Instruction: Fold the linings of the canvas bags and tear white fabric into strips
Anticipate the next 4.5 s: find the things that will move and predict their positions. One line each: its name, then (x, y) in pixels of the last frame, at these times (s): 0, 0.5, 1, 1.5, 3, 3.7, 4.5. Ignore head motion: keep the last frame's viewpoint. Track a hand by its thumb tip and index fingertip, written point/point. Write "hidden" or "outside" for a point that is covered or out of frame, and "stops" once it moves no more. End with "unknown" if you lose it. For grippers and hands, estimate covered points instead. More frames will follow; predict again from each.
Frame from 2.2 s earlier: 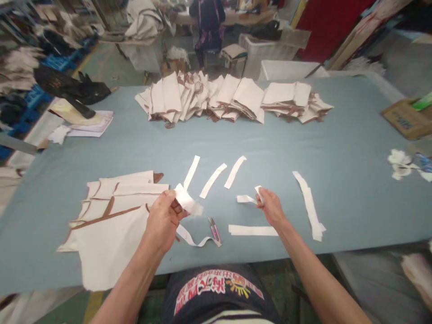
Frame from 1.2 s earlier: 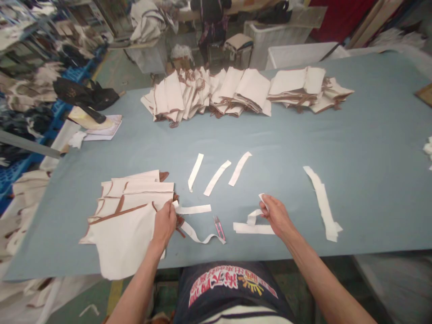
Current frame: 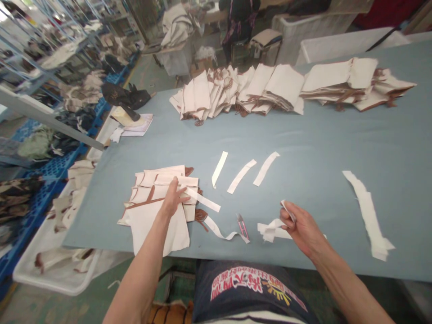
white fabric strip: (277, 224) (294, 224) (280, 206) (284, 216) (253, 239) (283, 204) (327, 158)
left hand: (179, 179)/(182, 179) (211, 189)/(213, 191) (257, 200)/(284, 224) (280, 227)/(272, 236) (249, 230)/(247, 243) (265, 199)/(264, 204) (263, 204)/(266, 208)
right hand: (283, 202)/(285, 211) (301, 192)/(294, 199) (319, 182)/(311, 192) (330, 189)/(317, 199) (261, 238)/(269, 249) (314, 207)/(317, 216) (338, 148)/(333, 150)

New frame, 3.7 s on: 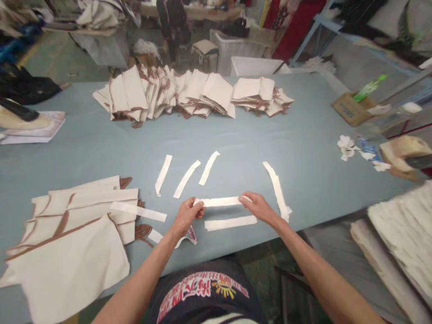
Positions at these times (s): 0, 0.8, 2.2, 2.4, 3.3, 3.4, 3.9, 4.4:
white fabric strip: (221, 202) (249, 156) (248, 175) stops
bundle of white fabric strips: (277, 191) (277, 191) (277, 191) (277, 191) (287, 185) (286, 183) (289, 185) (318, 188)
left hand: (204, 201)/(204, 206) (201, 207)/(205, 209) (193, 230)/(195, 234) (193, 231)/(195, 237) (277, 222)/(268, 229) (276, 221)/(269, 227) (279, 203)/(274, 207) (295, 177)/(296, 189)
right hand: (240, 199)/(244, 206) (252, 148)/(251, 150) (255, 207)/(259, 204) (259, 216)/(262, 213) (282, 195)/(284, 193) (280, 195)/(283, 193) (281, 189)/(278, 190) (300, 183)/(290, 177)

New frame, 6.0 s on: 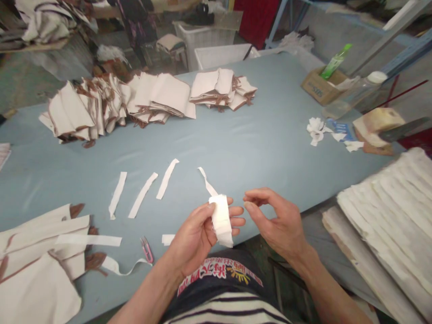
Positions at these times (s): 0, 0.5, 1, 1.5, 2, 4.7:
bundle of white fabric strips: (221, 219) (223, 230) (220, 241) (227, 256) (225, 262) (104, 284)
left hand: (218, 203)/(232, 202) (222, 225)/(234, 224) (226, 247)/(235, 246) (231, 244)/(233, 261) (228, 257)/(246, 251) (112, 279)/(137, 276)
right hand: (247, 202)/(245, 199) (235, 219)/(229, 217) (230, 230)/(227, 233) (241, 230)/(240, 242) (246, 223)/(228, 234) (187, 207)/(181, 196)

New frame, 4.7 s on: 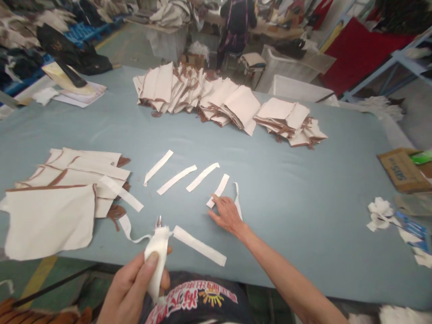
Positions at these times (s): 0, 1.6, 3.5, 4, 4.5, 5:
bundle of white fabric strips: (157, 256) (152, 308) (168, 313) (172, 285) (178, 296) (177, 319)
white fabric strip: hidden hidden hidden (252, 205) (251, 218) (251, 218)
left hand: (159, 252)/(167, 259) outside outside (177, 293)/(182, 283) (178, 302)/(188, 268) (155, 286)/(195, 279)
right hand: (211, 211)/(211, 198) (165, 306)/outside unknown

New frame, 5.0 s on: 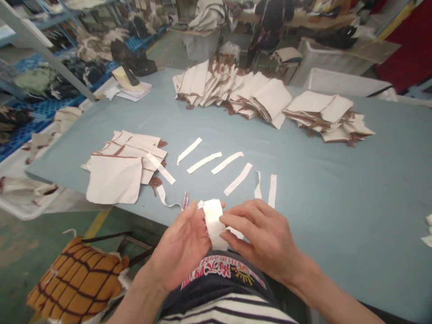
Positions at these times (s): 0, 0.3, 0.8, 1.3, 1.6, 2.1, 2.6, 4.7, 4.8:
bundle of white fabric strips: (215, 221) (210, 233) (210, 240) (216, 244) (218, 244) (216, 240) (214, 229) (238, 253) (235, 239)
white fabric strip: hidden hidden hidden hidden hidden hidden hidden (340, 179) (328, 188)
left hand: (201, 199)/(227, 204) (199, 204)/(225, 208) (202, 234)/(216, 229) (208, 231)/(215, 229) (210, 236)/(219, 226) (217, 237)/(224, 228) (219, 240)/(227, 229) (232, 263)/(240, 267) (234, 253)/(241, 263)
right hand: (225, 226)/(219, 225) (217, 226)/(217, 232) (217, 235)/(217, 236) (222, 232)/(224, 238) (222, 240)/(224, 238) (222, 229)/(223, 235) (226, 219)/(227, 230) (358, 160)/(359, 160) (350, 170)/(350, 171)

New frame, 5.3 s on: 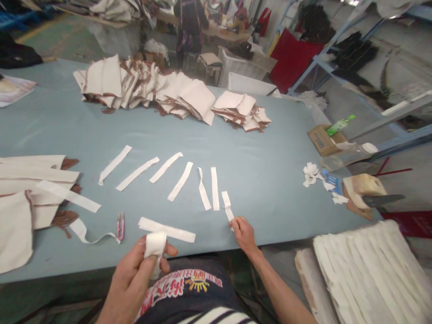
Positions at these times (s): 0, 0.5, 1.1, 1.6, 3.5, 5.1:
bundle of white fabric strips: (155, 246) (153, 259) (132, 281) (138, 284) (171, 295) (109, 290)
white fabric strip: (229, 211) (224, 220) stops
white fabric strip: hidden hidden hidden hidden (194, 220) (192, 209)
left hand: (159, 250)/(168, 250) (149, 247)/(167, 230) (110, 250)/(147, 242) (128, 278)/(153, 255) (172, 281)/(163, 313) (108, 287)/(114, 309)
right hand: (231, 219)/(232, 217) (240, 215)/(240, 213) (140, 278)/(144, 280) (151, 272)/(150, 284) (204, 146)/(204, 147) (189, 206)/(190, 200)

